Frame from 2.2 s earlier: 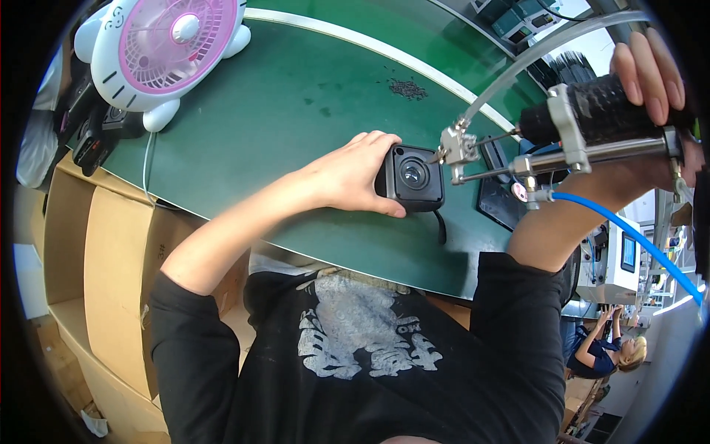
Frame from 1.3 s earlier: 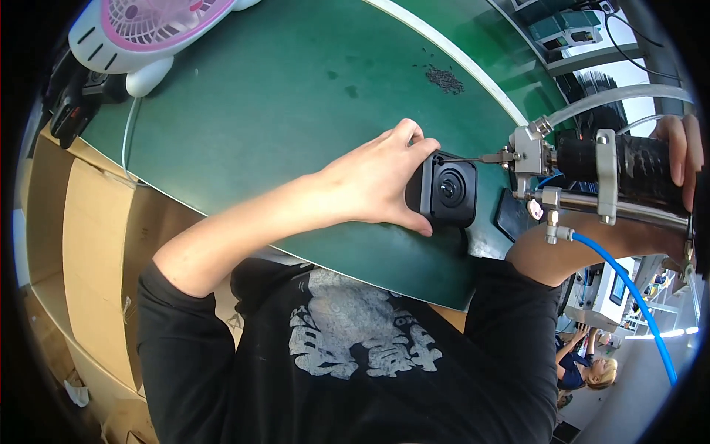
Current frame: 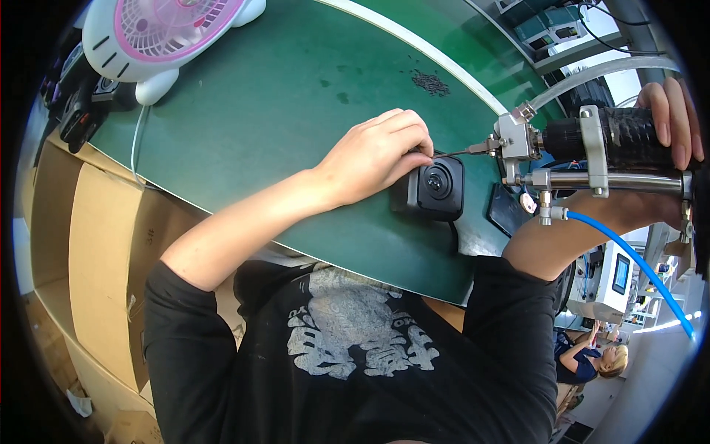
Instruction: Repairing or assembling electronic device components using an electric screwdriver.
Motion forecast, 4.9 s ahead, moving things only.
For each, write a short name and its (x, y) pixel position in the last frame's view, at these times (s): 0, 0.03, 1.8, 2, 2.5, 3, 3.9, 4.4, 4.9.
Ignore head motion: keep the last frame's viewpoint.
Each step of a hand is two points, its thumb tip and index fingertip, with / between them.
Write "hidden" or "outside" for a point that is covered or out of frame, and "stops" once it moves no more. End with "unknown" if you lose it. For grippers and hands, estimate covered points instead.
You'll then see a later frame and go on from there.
black electric screwdriver with screw feeder: (605, 138) (605, 138) (636, 188) (621, 209) (579, 206) (662, 137) hidden hidden hidden
small black speaker with strap: (430, 186) (431, 187) (433, 181) (432, 181) (436, 178) (419, 175) (500, 41) (514, 73) (514, 73)
left hand: (422, 163)/(424, 152) (422, 163)/(424, 152) (412, 219)/(429, 137) (418, 219)/(423, 138) (421, 210)/(426, 139) (400, 204)/(408, 126) (466, 47)/outside (383, 3)/outside outside

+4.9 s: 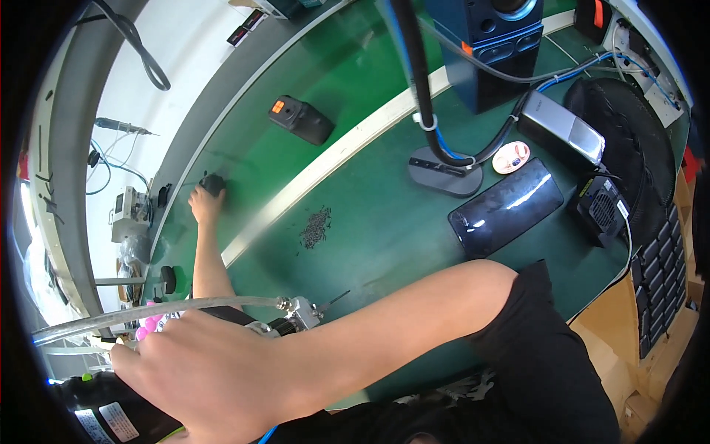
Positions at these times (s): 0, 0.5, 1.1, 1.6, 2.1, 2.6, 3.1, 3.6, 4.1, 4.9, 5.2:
black electric screwdriver with screw feeder: (139, 400) (119, 368) (150, 314) (217, 408) (227, 377) (247, 342) (253, 342) (279, 396) outside (288, 433) (236, 394)
small black speaker with strap: (212, 185) (200, 211) (345, 379) (351, 360) (356, 356) (357, 350) (358, 345) (361, 349) (359, 351) (350, 362) (352, 357)
left hand: (222, 193)/(198, 187) (201, 228)/(177, 216) (353, 345)/(339, 311) (384, 334)/(343, 300) (401, 336)/(344, 306) (400, 335)/(346, 304) (402, 336)/(346, 308) (400, 332)/(348, 299) (401, 335)/(346, 304) (398, 344)/(330, 307) (398, 348)/(337, 307)
right hand: (176, 441)/(154, 365) (154, 410)/(131, 329) (68, 349)/(90, 252) unknown

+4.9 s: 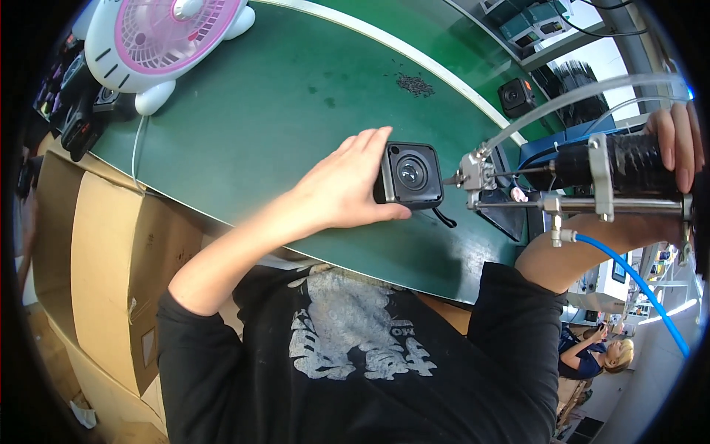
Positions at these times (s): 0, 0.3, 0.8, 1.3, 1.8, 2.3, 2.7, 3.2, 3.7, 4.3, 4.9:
black electric screwdriver with screw feeder: (616, 162) (589, 112) (521, 96) (535, 131) (546, 171) (626, 170) (625, 74) (602, 26) (596, 6) outside outside
small black speaker with strap: (409, 175) (410, 176) (419, 179) (413, 175) (420, 172) (371, 160) (356, 151) (393, 77) (417, 34) stops
small black speaker with strap: hidden hidden hidden hidden hidden hidden outside outside hidden hidden (518, 16)
left hand: (402, 212)/(386, 127) (400, 214)/(384, 134) (403, 213)/(387, 136) (401, 213)/(386, 138) (404, 210)/(390, 133) (357, 193)/(356, 122) (344, 176)/(378, 105) (431, 36)/outside (371, 13)/outside (615, 38)/(606, 17) (580, 110)/(583, 104)
right hand: (695, 246)/(687, 149) (688, 155)/(656, 82) (630, 47)/(591, 28) unknown

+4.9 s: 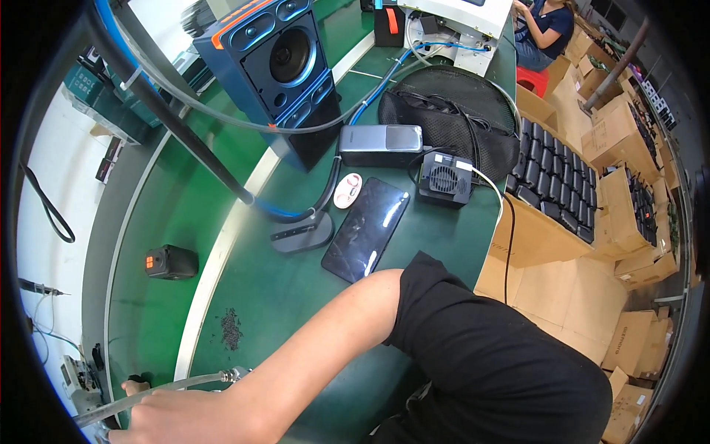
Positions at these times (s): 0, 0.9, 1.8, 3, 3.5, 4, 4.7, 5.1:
black electric screwdriver with screw feeder: hidden hidden (183, 442) (196, 412) outside outside outside outside
small black speaker with strap: (138, 383) (126, 375) (315, 388) (321, 391) (322, 391) (321, 392) (322, 381) (320, 383)
left hand: (174, 214)/(170, 158) (226, 189)/(218, 157) (296, 377)/(286, 357) (345, 367)/(287, 360) (347, 368)/(286, 361) (354, 369)/(287, 362) (350, 359)/(289, 358) (349, 370)/(284, 360)

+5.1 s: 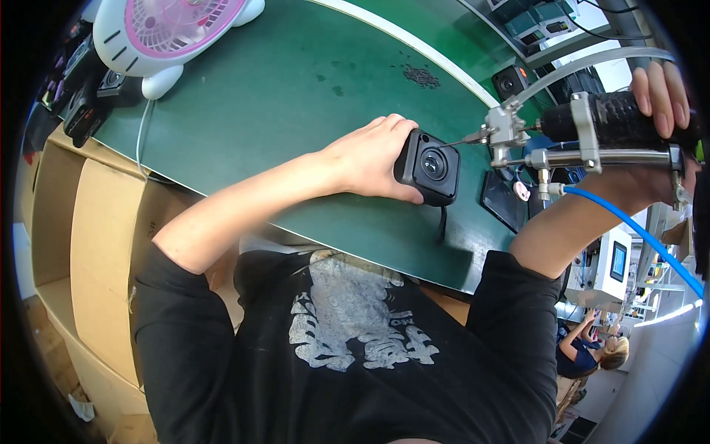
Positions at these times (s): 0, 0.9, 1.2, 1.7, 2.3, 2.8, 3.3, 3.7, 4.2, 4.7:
black electric screwdriver with screw feeder: (605, 120) (548, 103) (557, 131) (565, 169) (628, 105) (600, 50) outside outside (593, 52) (577, 52)
small black speaker with strap: (429, 168) (432, 169) (436, 168) (439, 167) (369, 132) (416, 67) (470, 34) (479, 41) stops
left hand: (411, 198)/(412, 130) (418, 201)/(418, 134) (423, 203)/(423, 131) (424, 199)/(430, 130) (347, 168)/(357, 93) (350, 97)/(386, 30) (453, 42)/(442, 2) (410, 41)/outside (327, 30)/(326, 12) (353, 52)/(360, 49)

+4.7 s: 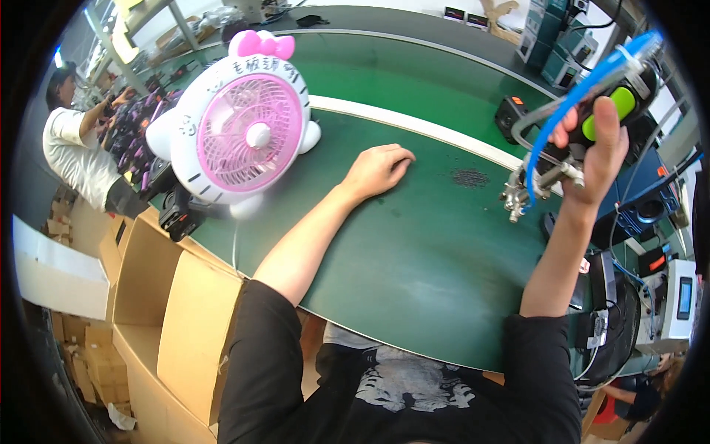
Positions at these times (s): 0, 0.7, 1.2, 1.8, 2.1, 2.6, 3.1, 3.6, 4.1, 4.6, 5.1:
black electric screwdriver with screw feeder: (582, 128) (593, 115) (591, 114) (590, 110) (590, 114) (591, 141) (583, 152) (588, 149) (596, 119) (599, 112) (603, 114)
left hand: (405, 163)/(410, 158) (400, 156)/(406, 149) (271, 31)/(256, 23) (231, 51)/(209, 73) (230, 54)/(210, 73) (229, 58)/(207, 78) (222, 60)/(212, 42) (435, 197)/(442, 172) (454, 184)/(448, 146) (462, 189)/(462, 162) (462, 188)/(463, 161)
right hand: (607, 100)/(576, 96) (590, 92)/(567, 91) (588, 96)/(565, 96) (583, 95)/(559, 98) (586, 90)/(562, 97) (604, 90)/(579, 107) (596, 83)/(571, 96) (605, 82)/(577, 92) (595, 75)/(571, 77) (593, 84)/(575, 99) (591, 85)/(575, 91)

